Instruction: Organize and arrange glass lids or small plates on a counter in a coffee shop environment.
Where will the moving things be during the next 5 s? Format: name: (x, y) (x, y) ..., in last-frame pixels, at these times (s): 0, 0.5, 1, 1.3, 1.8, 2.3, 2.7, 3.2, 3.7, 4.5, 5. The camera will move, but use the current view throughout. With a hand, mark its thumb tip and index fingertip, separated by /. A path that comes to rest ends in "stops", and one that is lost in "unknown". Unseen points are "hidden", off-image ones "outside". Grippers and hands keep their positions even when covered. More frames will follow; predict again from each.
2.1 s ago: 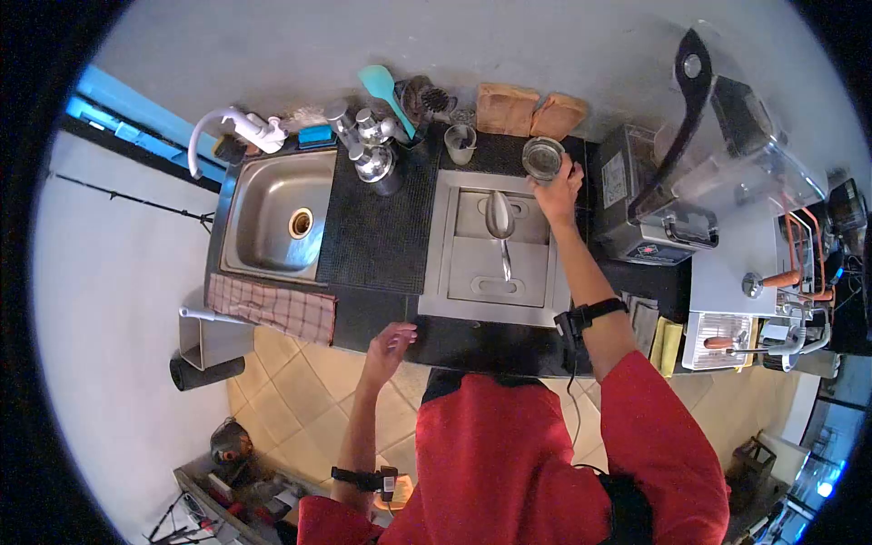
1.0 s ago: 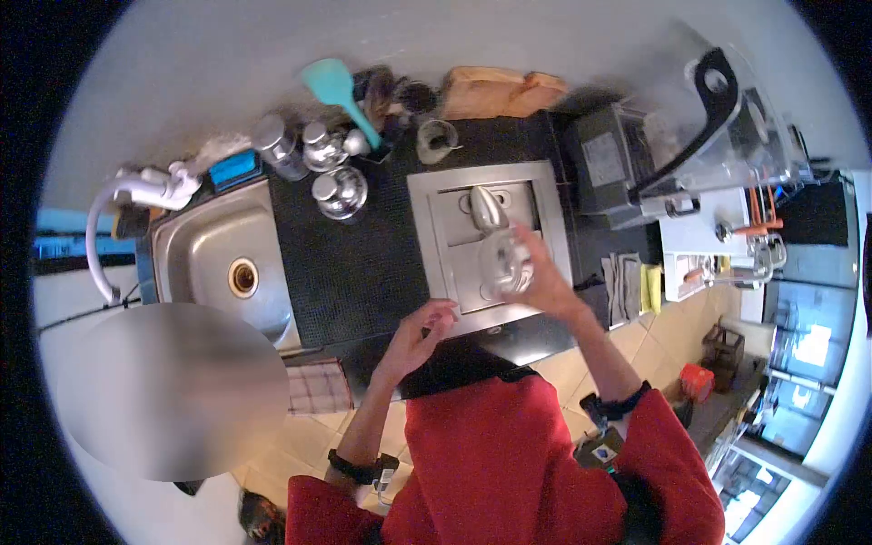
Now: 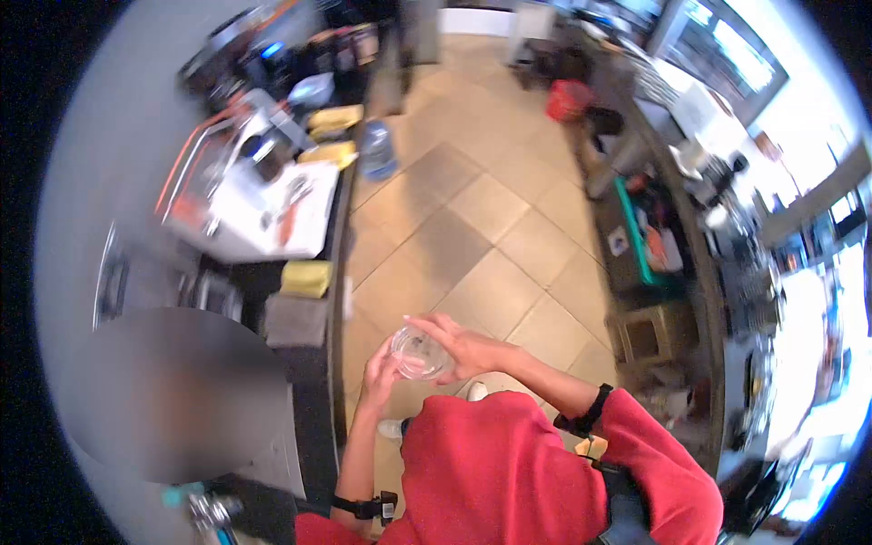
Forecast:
round clear glass ashtray: (421, 353) (511, 268) (516, 149) (530, 119) (547, 64) (571, 48) (593, 51) (618, 59) (631, 77) stops
left hand: (398, 352)/(401, 333) (497, 251)/(499, 243) (505, 131)/(508, 135) (522, 103)/(524, 108) (543, 53)/(541, 57) (572, 41)/(572, 43) (593, 49)/(596, 45) (614, 58)/(622, 55) (628, 72)/(638, 71) stops
right hand: (436, 385)/(410, 318) (520, 288)/(530, 223) (519, 150)/(525, 112) (532, 115)/(542, 90) (554, 63)/(557, 41) (570, 45)/(580, 33) (588, 46)/(601, 37) (614, 51)/(631, 51) (616, 73)/(619, 75) stops

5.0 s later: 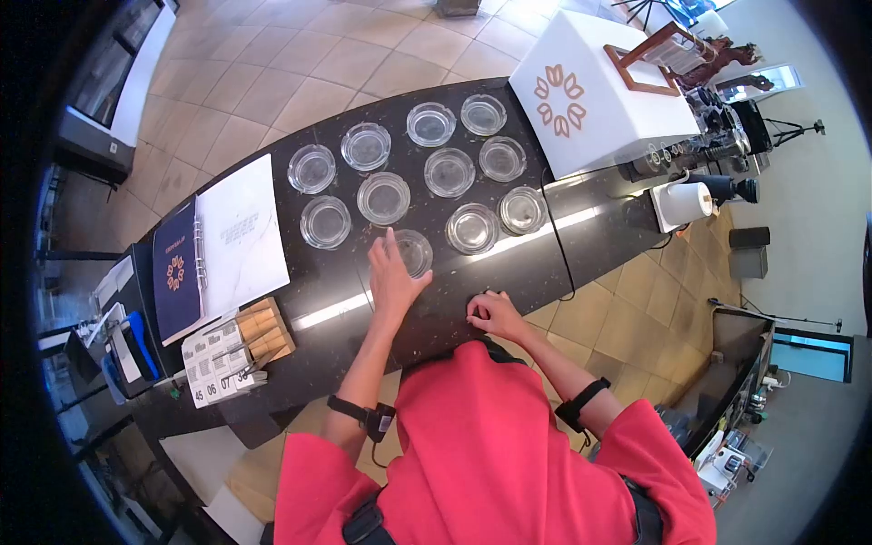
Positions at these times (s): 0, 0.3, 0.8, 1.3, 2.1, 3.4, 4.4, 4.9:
left hand: (428, 275)/(388, 228) (426, 275)/(388, 228) (426, 286)/(403, 250) (587, 320)/(588, 320) (573, 343)/(565, 336) (732, 226)/(729, 225) (753, 164)/(753, 161) (745, 145)/(744, 135)
right hand: (469, 321)/(473, 317) (466, 319)/(470, 316) (496, 314)/(508, 316) (584, 368)/(583, 375) (615, 406)/(612, 406) (726, 275)/(723, 276) (758, 181)/(755, 179) (750, 154)/(750, 147)

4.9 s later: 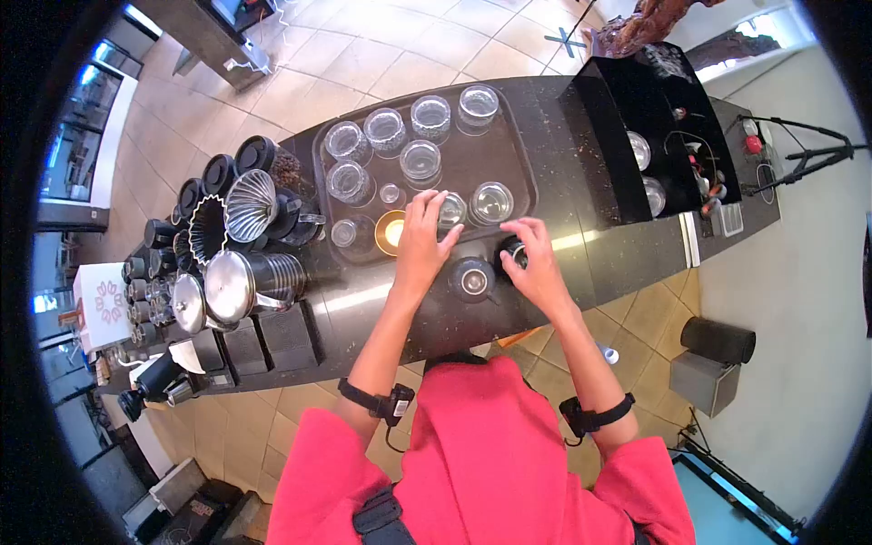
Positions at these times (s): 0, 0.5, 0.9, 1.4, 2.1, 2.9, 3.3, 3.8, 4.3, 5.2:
tall clear drinking glass: (448, 211) (449, 214) (446, 213) (446, 213) (442, 212) (480, 154) (499, 147) stops
wide clear glass tumbler: (490, 204) (482, 203) (485, 202) (480, 195) (480, 195) (480, 195) (480, 195) (480, 195) (480, 195) (438, 157)
clear glass tumbler: (421, 163) (421, 163) (421, 163) (421, 163) (421, 163) (421, 163) (421, 163) (423, 159) (404, 167) (396, 169)
small shot glass: (391, 195) (391, 195) (392, 194) (393, 193) (398, 210) (429, 222) (437, 217) stops
left hand: (458, 228)/(445, 192) (454, 227)/(440, 192) (423, 177)/(407, 145) (396, 202)/(390, 180) (399, 220)/(390, 194) (432, 234)/(428, 208) (438, 223)/(440, 209) (439, 186)/(424, 150) (418, 180)/(401, 146) (406, 185)/(393, 151)
right hand: (506, 255)/(507, 227) (475, 218)/(475, 185) (479, 222)/(477, 175) (441, 243)/(435, 180) (445, 232)/(438, 186) (480, 171)/(509, 115) (490, 157)/(517, 122) (491, 163)/(514, 131) (474, 204)/(485, 158) (433, 176)/(436, 130)

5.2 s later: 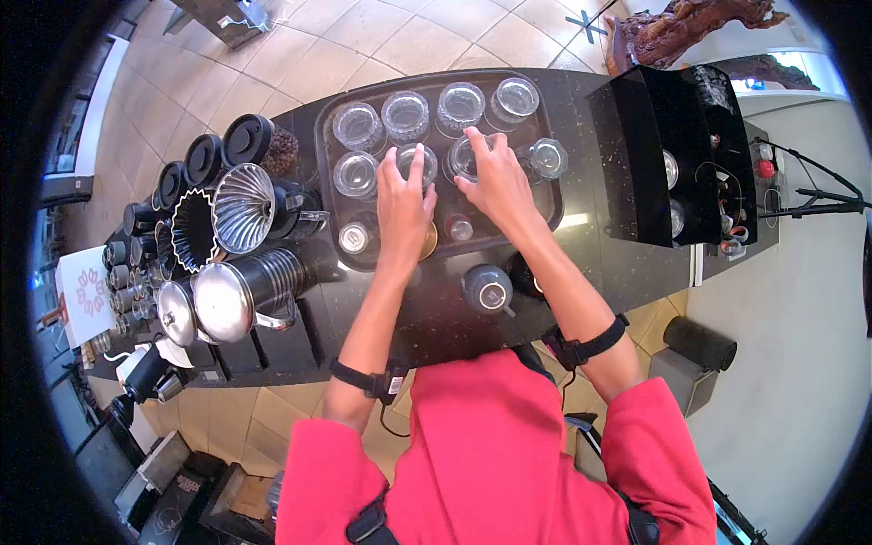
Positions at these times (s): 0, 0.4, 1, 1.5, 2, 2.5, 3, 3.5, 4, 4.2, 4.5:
small shot glass: (461, 229) (461, 229) (461, 229) (461, 229) (461, 229) (461, 229) (461, 229) (458, 231) (457, 221) (450, 209) (441, 202)
left hand: (429, 187)/(418, 147) (430, 186)/(420, 147) (489, 180)/(487, 153) (484, 179)/(486, 158) (457, 250)/(456, 231) (493, 286)/(501, 261) (477, 287)/(481, 265) (429, 263)/(432, 226) (429, 254)/(427, 214) stops
right hand: (461, 181)/(471, 129) (460, 183)/(470, 134) (521, 169)/(555, 136) (513, 160)/(545, 123) (517, 164)/(557, 127) (526, 292)/(543, 250) (514, 279)/(531, 235) (455, 245)/(457, 214) (454, 234)/(458, 205) (448, 224)/(452, 195) (442, 216)/(446, 186)

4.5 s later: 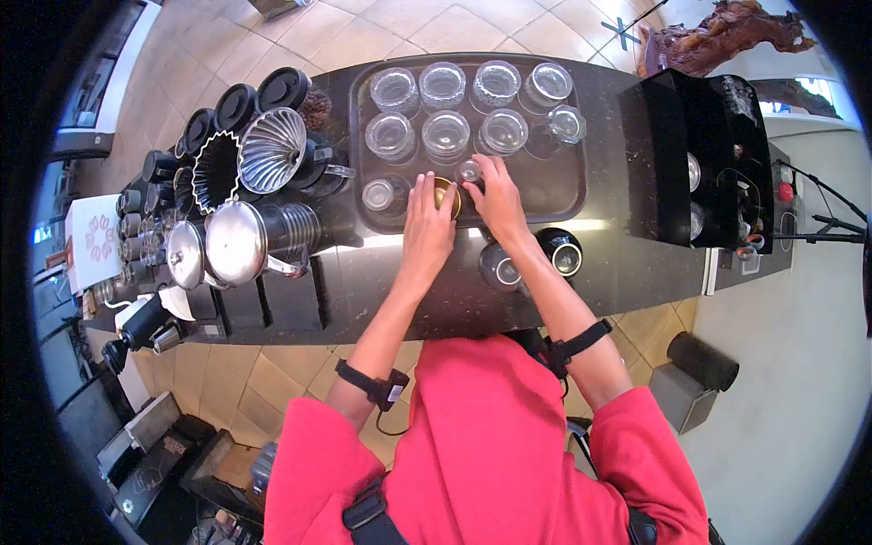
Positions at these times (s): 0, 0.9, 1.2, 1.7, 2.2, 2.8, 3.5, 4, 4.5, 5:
grey ceramic cup: (501, 266) (506, 265) (518, 205) (518, 191) stops
black ceramic cup: (559, 252) (554, 251) (555, 251) (555, 252) (583, 214) (562, 179) stops
left hand: (450, 221)/(453, 184) (493, 293)/(530, 250) (511, 235)/(538, 182) (508, 219)/(539, 172) (516, 217)/(540, 169) (517, 216)/(534, 171) (516, 216)/(534, 171) (515, 217)/(533, 173) (514, 216)/(533, 171) (516, 206)/(535, 172)
right hand: (468, 186)/(476, 156) (537, 270)/(569, 228) (536, 270)/(576, 232) (536, 270)/(579, 235) (563, 234)/(607, 194) (548, 202)/(580, 158) (588, 204)/(593, 175) (580, 199)/(597, 160) (563, 88)/(593, 67) (537, 96)/(551, 62)

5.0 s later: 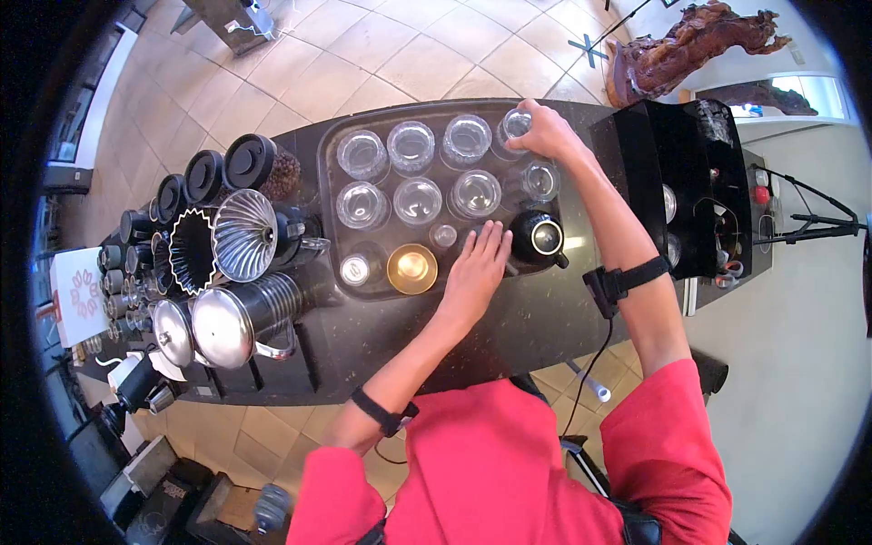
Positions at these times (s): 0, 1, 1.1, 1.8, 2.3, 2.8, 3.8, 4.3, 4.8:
clear glass tumbler: (417, 202) (417, 202) (417, 202) (417, 202) (417, 202) (417, 202) (417, 202) (420, 189) (423, 183)
left hand: (492, 267)/(510, 233) (420, 162)/(423, 113) (420, 159)/(424, 112) (418, 152)/(419, 102) (378, 161)/(367, 123) (380, 172)/(361, 135) (419, 226)/(419, 174) (431, 214)/(431, 164) (442, 207)/(440, 161)
right hand: (509, 148)/(522, 108) (465, 156)/(456, 114) (463, 152)/(456, 109) (464, 151)/(450, 100) (468, 207)/(467, 163) (474, 205)/(469, 161) (526, 196)/(541, 157) (524, 183)/(541, 143) (530, 196)/(570, 157)

